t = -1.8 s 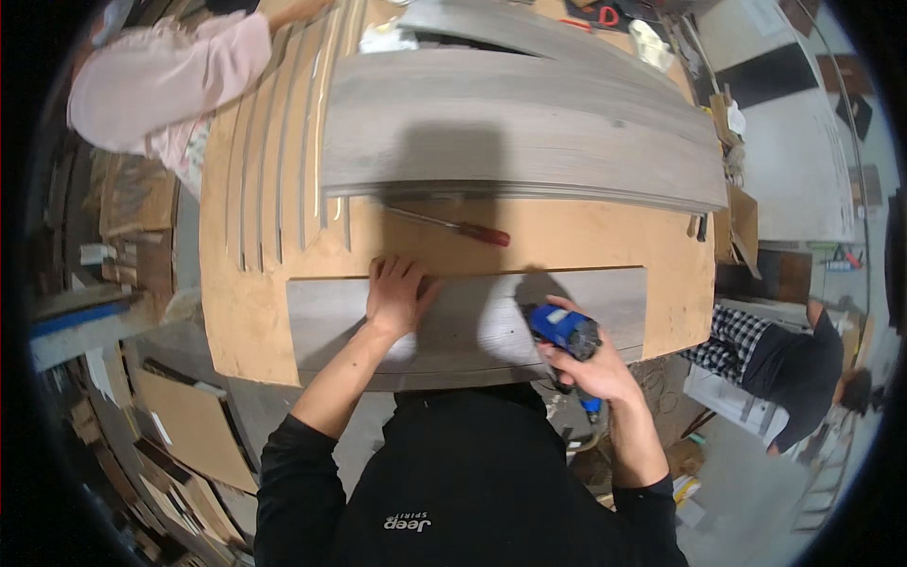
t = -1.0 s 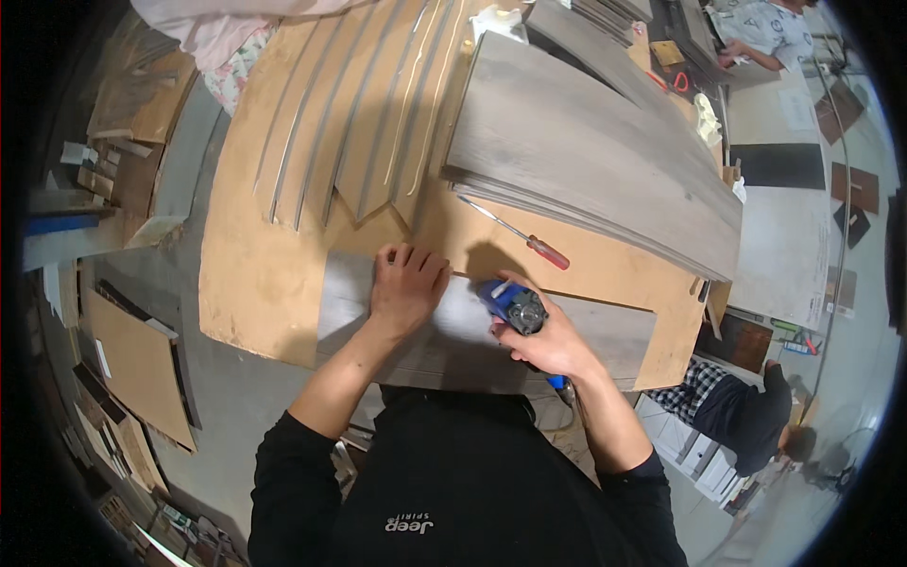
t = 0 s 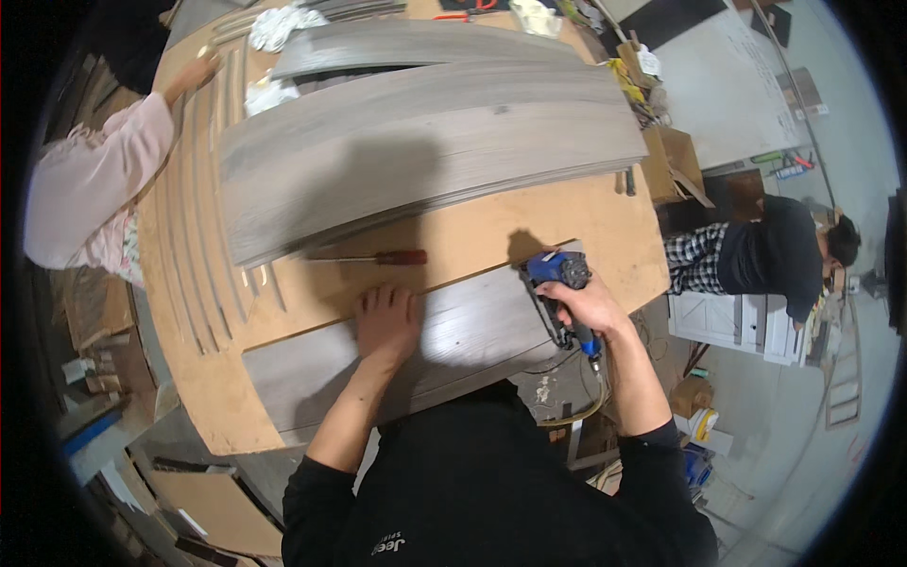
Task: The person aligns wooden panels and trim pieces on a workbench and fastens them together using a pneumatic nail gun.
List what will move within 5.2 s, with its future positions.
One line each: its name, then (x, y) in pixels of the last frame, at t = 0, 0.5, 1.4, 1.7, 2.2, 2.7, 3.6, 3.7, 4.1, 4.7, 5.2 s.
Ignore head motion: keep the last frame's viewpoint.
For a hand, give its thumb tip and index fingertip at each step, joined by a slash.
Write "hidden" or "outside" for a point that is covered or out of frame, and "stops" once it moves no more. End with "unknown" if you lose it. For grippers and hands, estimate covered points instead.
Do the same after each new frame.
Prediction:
blue pneumatic nail gun: (556, 279) (603, 262) (616, 264) (620, 261) (632, 254) (641, 249) (631, 310) (628, 311) (621, 311) (645, 257) (614, 217)
gray wooden panel with trim frame: (432, 340) (443, 337) (453, 333) (455, 330) (453, 329) (468, 329) (441, 335) (440, 338) (417, 344) (401, 352) (405, 348)
left hand: (411, 300)/(402, 296) (404, 300)/(398, 297) (403, 300)/(398, 295) (401, 300)/(398, 294) (401, 301)/(397, 297) (434, 361)/(433, 329) (443, 393)/(447, 354) (446, 393)/(452, 354) (463, 383)/(464, 349) (348, 419)/(319, 394) (279, 391)/(262, 379)
right hand: (544, 289)/(544, 277) (592, 264)/(587, 260) (606, 267)/(600, 255) (608, 265)/(601, 257) (616, 257)/(617, 240) (619, 247)/(621, 246) (619, 301)/(613, 296) (616, 302)/(611, 295) (616, 288)/(612, 295) (636, 248)/(635, 231) (605, 227)/(616, 206)

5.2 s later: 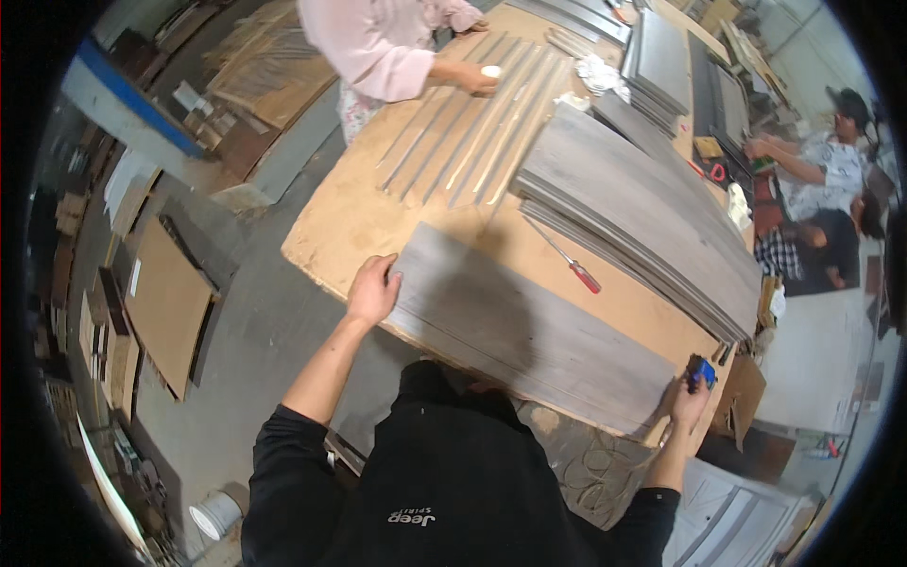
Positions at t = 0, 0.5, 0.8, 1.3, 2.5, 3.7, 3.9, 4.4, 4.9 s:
gray wooden panel with trim frame: (531, 333) (532, 335) (520, 347) (503, 367) (540, 446) (367, 546) (368, 538) (359, 531) (354, 540)
left hand: (400, 275)/(397, 256) (397, 226)/(386, 235) (335, 227)/(335, 251) (304, 254)/(316, 268) (499, 277)/(500, 281) outside outside (464, 559)/(474, 564) outside
right hand: (685, 381)/(701, 372) (666, 394)/(666, 393) (693, 420)/(683, 415) (687, 443)/(679, 446) (539, 508)/(541, 494) (310, 515)/(325, 510) (333, 518)/(343, 509) (288, 490)/(270, 474) (289, 499)/(278, 475)

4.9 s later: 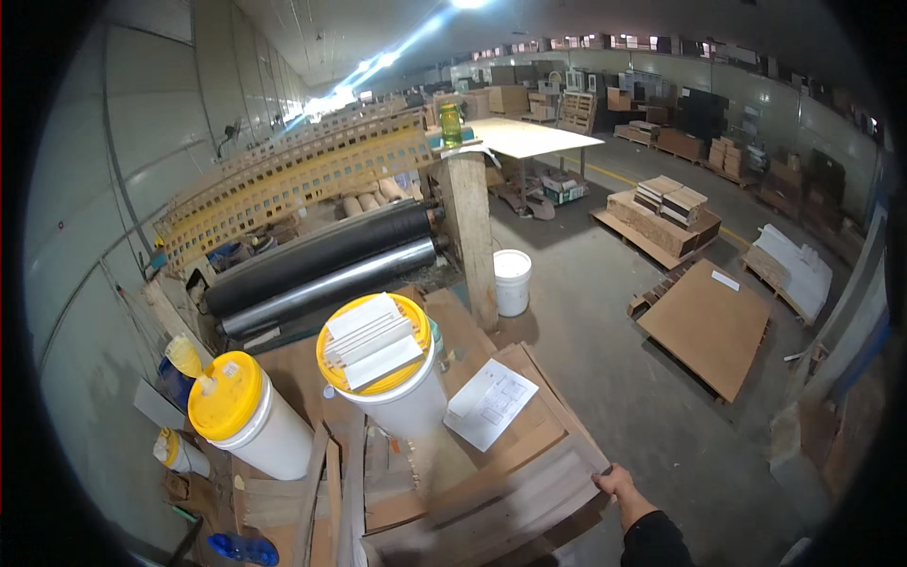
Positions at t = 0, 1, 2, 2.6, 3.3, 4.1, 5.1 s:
left hand: (376, 565)/(359, 559) outside unknown

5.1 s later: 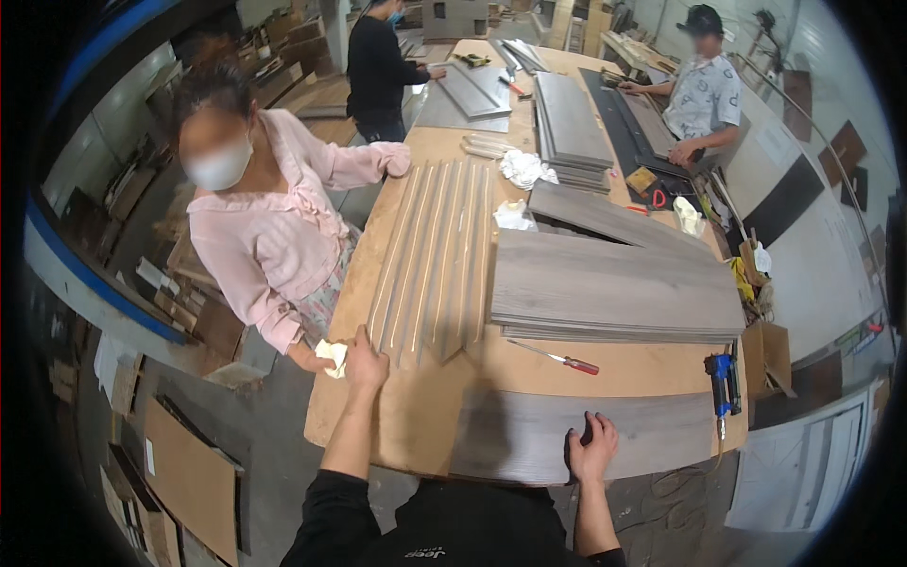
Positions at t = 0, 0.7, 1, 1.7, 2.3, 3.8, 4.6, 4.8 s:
plain gray wooden panel: (588, 434) (614, 439) stops
long gray trim strip: (390, 255) (445, 344) (646, 361) (670, 412) (652, 423) (624, 406) (597, 405) (597, 405)
left hand: (377, 354)/(362, 327) (450, 500)/(460, 468) (485, 527)/(505, 492) (590, 430)/(621, 400) (549, 458)/(573, 427) (561, 413)/(571, 391) (665, 518)/(678, 503) outside
right hand: (575, 435)/(592, 415) (502, 422)/(497, 394) (650, 360)/(623, 337) (663, 420)/(651, 404) (710, 399)/(716, 390) (693, 395)/(692, 390) (606, 542)/(611, 538) (611, 550)/(612, 547)

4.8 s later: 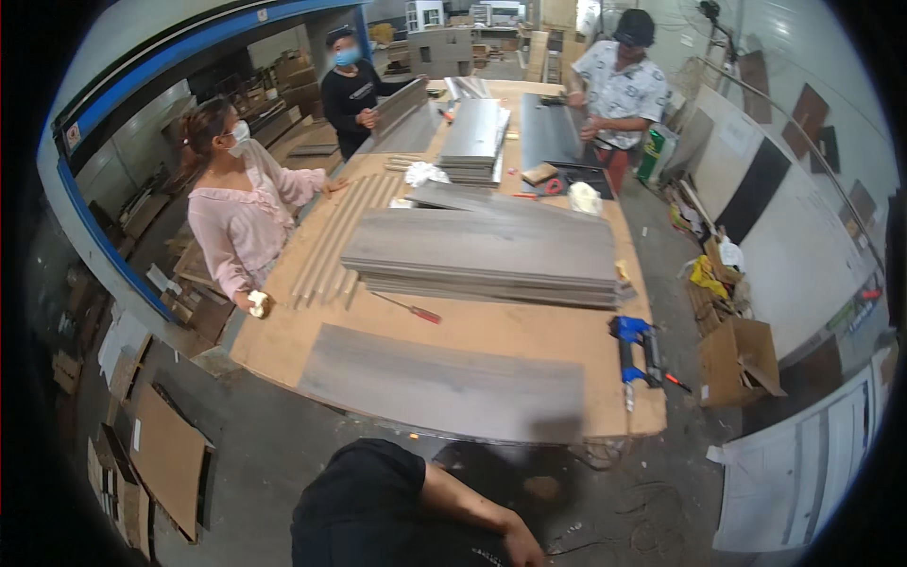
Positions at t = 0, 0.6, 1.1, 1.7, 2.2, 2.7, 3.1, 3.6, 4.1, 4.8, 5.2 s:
orange and black claw hammer: (676, 383) (676, 383) (676, 383) (676, 383) (667, 389) (677, 389) (698, 358) (686, 287) (610, 255) (629, 259) (629, 259)
left hand: outside outside (713, 406)/(716, 396) (643, 356)/(634, 336) (621, 344)/(617, 322) (629, 400)/(619, 379) (658, 360)/(650, 341) outside (625, 548)/(622, 551) (534, 556)/(526, 556) outside
right hand: (526, 557)/(531, 555) (654, 539)/(657, 532) outside (697, 404)/(697, 404) (668, 397)/(669, 394) (675, 398)/(676, 402) (702, 378)/(697, 377) (688, 310)/(680, 294) (616, 272)/(613, 263) (713, 345)/(716, 332) (550, 472)/(546, 462)

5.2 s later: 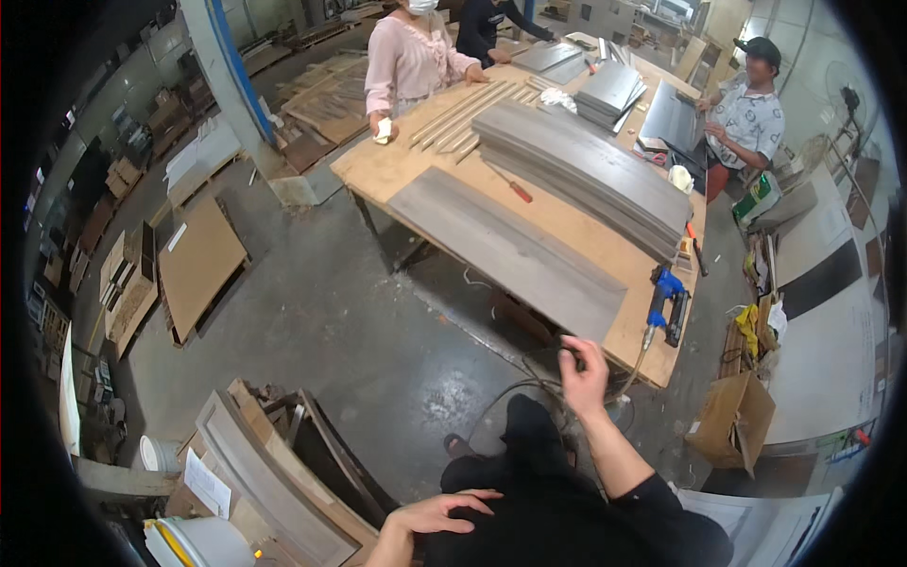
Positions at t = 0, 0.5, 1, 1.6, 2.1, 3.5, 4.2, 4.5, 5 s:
plain gray wooden panel: (507, 252) (507, 252) (507, 252) (501, 262) (497, 281) (502, 269) stops
long gray trim strip: (524, 230) (524, 230) (524, 230) (514, 234) (515, 252) (523, 224) stops
short mitered gray trim pieces: hidden hidden hidden hidden hidden (572, 113) (588, 149) stops
left hand: (474, 521)/(488, 508) (436, 435)/(443, 431) (399, 231)/(398, 220) (422, 212)/(418, 194) (414, 194)/(410, 189) (554, 120)/(559, 119) (578, 148)/(587, 143) (574, 163)/(584, 154) (573, 157)/(581, 143)
right hand: (567, 352)/(569, 339) (490, 326)/(487, 311) (595, 314)/(611, 307) (609, 349)/(629, 352) (605, 345)/(626, 349) (590, 251)/(609, 260) (582, 248)/(609, 264) stops

